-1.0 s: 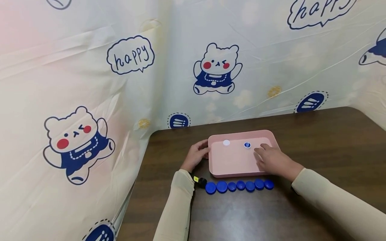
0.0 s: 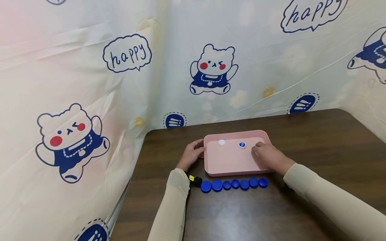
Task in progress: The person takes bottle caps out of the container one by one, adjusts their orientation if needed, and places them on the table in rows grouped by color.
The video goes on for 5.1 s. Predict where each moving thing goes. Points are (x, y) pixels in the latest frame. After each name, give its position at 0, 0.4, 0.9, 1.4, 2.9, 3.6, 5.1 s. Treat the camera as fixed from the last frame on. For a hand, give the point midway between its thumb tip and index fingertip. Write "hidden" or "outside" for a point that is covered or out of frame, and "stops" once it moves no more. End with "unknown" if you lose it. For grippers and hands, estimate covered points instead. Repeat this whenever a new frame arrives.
blue bottle cap: hidden hidden hidden hidden (267, 155) (271, 163) (275, 172)
right hand: (251, 155) (248, 152) (247, 150) (247, 152) (258, 156) (263, 165) (268, 173)

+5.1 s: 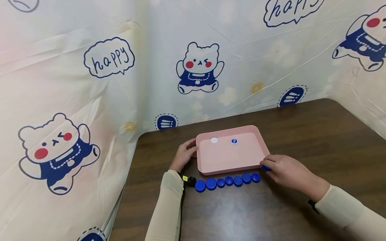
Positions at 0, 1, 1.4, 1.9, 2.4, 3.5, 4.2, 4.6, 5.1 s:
blue bottle cap: (266, 168) (264, 174) stops
right hand: (259, 170) (257, 175) (257, 175) (257, 175) (257, 178) stops

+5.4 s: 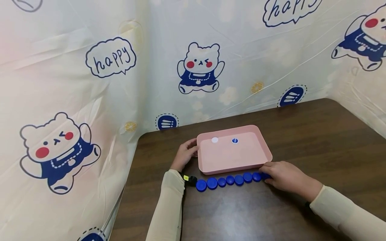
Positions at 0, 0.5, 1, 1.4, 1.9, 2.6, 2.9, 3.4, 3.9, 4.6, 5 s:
left hand: (193, 143) (193, 143) (193, 143) (193, 143) (193, 144) (192, 145) (192, 145) (191, 145) (187, 137) (211, 122) (222, 128)
right hand: (258, 179) (261, 174) (260, 165) (256, 143) (258, 125) (254, 128) (253, 131) stops

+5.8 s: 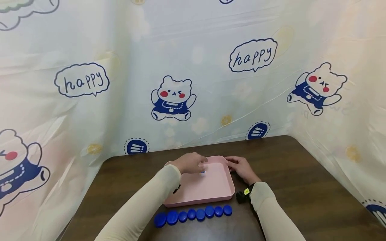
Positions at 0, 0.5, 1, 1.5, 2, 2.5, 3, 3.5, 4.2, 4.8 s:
white cap with blue logo: (203, 172) (203, 172) (203, 171) (202, 170) (200, 167) (197, 168) (189, 171) (180, 178) (166, 192) (162, 204)
left hand: (201, 166) (202, 171) (200, 173) (200, 172) (198, 170) (195, 172) (188, 175) (178, 182) (165, 196) (159, 207)

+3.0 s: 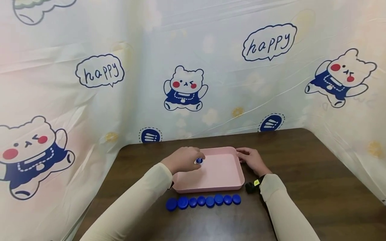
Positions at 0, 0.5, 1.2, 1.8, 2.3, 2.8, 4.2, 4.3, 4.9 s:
white cap with blue logo: (199, 161) (191, 167) (177, 180) (173, 191) (167, 200) (167, 212) (169, 220) stops
left hand: (198, 164) (189, 171) (176, 183) (170, 192) (165, 202) (165, 214) (166, 222) (166, 223) (166, 208)

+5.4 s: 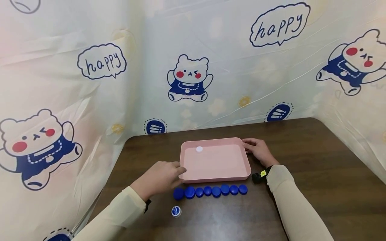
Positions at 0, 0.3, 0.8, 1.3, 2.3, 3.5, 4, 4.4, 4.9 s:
left hand: (178, 178) (183, 167) (188, 155) (193, 147) (197, 146) (198, 151) (197, 153) stops

